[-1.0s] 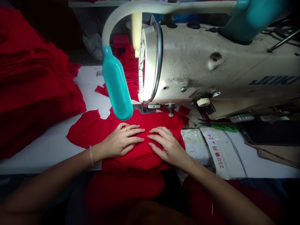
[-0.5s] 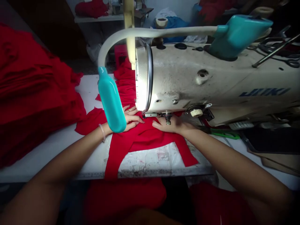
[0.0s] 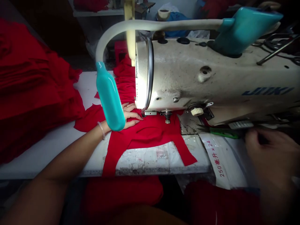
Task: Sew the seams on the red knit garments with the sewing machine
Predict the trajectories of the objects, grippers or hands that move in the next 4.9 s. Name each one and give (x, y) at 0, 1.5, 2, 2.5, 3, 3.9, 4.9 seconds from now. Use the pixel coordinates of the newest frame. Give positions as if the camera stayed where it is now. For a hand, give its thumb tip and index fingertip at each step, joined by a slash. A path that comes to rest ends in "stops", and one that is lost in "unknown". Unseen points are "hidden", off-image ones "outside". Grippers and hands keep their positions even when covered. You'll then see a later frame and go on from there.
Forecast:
red knit garment: (141, 130) (141, 139) (139, 139) (138, 147) (138, 147) (141, 142) (142, 138)
left hand: (138, 120)/(141, 119) (140, 131)/(142, 128) (136, 171)/(135, 154) (96, 154)/(101, 140) (116, 150)/(124, 141) (139, 162)/(143, 154) (134, 166)/(143, 159)
right hand: (253, 132)/(252, 123) (150, 133)/(142, 125) (170, 136)/(152, 134) (124, 199)/(126, 187) (126, 202)/(131, 188) (149, 170)/(149, 160) (158, 167)/(150, 155)

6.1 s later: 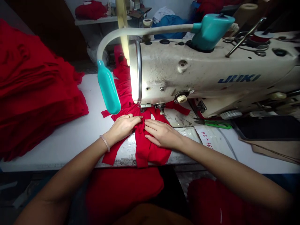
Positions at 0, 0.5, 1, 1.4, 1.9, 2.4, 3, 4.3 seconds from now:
red knit garment: (142, 130) (143, 128) (143, 128) (144, 126) (144, 126) (141, 126) (142, 124) (144, 121)
left hand: (133, 123)/(140, 122) (137, 123)/(139, 123) (139, 124)/(139, 123) (142, 128)/(142, 127) (143, 132)/(144, 130) (137, 122)/(142, 118) (138, 120)/(132, 124) (136, 120)/(141, 117)
right hand: (146, 134)/(144, 128) (138, 159)/(140, 145) (137, 164)/(135, 144) (137, 164)/(136, 145) (137, 163)/(137, 146) (140, 136)/(142, 125) (155, 117)/(153, 117) (253, 119)/(251, 115)

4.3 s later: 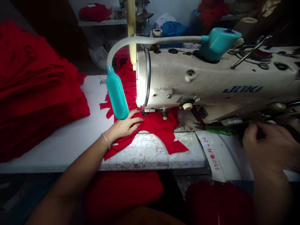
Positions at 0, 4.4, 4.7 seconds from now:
red knit garment: (146, 125) (128, 88) (128, 88)
right hand: (254, 127)/(251, 122) (168, 147)/(166, 139) (148, 165)/(143, 156)

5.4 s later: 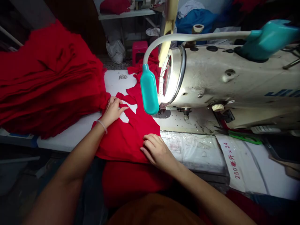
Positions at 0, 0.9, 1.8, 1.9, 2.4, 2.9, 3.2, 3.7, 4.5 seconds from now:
red knit garment panel with straps: (129, 134) (161, 141) (157, 137) (157, 138) (155, 139) (158, 139) stops
red knit fabric piece: hidden hidden hidden hidden (140, 187) (144, 182) (146, 184) (148, 189) (136, 178)
left hand: (127, 108)/(124, 105) (137, 140)/(136, 118) (134, 143)/(144, 117) (133, 143)/(144, 116) (131, 135)/(143, 114) (137, 205)/(134, 206) (162, 187)/(162, 181) (161, 175)/(158, 157) (129, 153)/(129, 150)
right hand: (142, 147)/(143, 146) (201, 154)/(203, 146) (174, 149)/(182, 157) (175, 146)/(180, 150) (174, 148)/(178, 148) (162, 186)/(162, 183) (171, 184)/(167, 180) (168, 178)/(162, 178) (150, 173)/(151, 158)

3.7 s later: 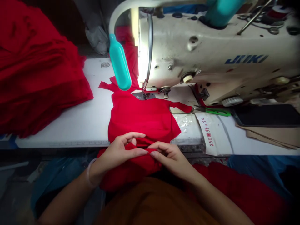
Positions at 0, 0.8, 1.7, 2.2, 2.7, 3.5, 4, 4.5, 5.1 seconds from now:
red knit garment panel with straps: (142, 119) (142, 119) (142, 119) (149, 115) (148, 116) (147, 110) (147, 109) (146, 108) (148, 120)
red knit fabric piece: (134, 164) (124, 158) (111, 116) (121, 114) (119, 111) (111, 100) (110, 99) (110, 99) (126, 127)
left hand: (145, 150)/(144, 137) (115, 136)/(116, 135) (131, 94)/(133, 95) (142, 97)/(140, 98) (138, 125)/(146, 122) (140, 101)/(143, 101) (139, 103)/(143, 102) (139, 99)/(143, 98) (139, 107)/(144, 103)
right hand: (150, 151)/(147, 153) (135, 151)/(136, 139) (141, 123)/(133, 124) (148, 120)/(144, 122) (149, 125)/(145, 124) (164, 101)/(165, 100) (239, 106)/(233, 106) (155, 116)/(150, 105) (147, 110)/(146, 98)

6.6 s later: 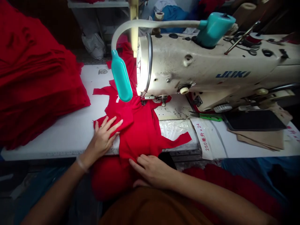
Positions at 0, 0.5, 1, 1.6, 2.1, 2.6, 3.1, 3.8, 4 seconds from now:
red knit garment panel with straps: (143, 130) (143, 127) (147, 127) (146, 126) (145, 120) (148, 121) (149, 120) (149, 122) (147, 123)
red knit fabric piece: (120, 120) (128, 125) (131, 127) (132, 126) (130, 118) (131, 115) (131, 112) (128, 115) (126, 115)
left hand: (120, 135)/(127, 125) (135, 141)/(142, 134) (136, 145)/(143, 139) (137, 149)/(144, 146) (135, 138)/(143, 132) (134, 122)/(142, 116) (135, 117)/(139, 112) (141, 124)/(140, 125) (142, 124)/(143, 121)
right hand: (130, 187)/(129, 161) (137, 169)/(146, 172) (152, 149)/(148, 145) (153, 147)/(149, 139) (153, 136)/(150, 126) (168, 131)/(172, 137) (147, 135)/(148, 131) (138, 163)/(136, 141) (138, 162)/(138, 142)

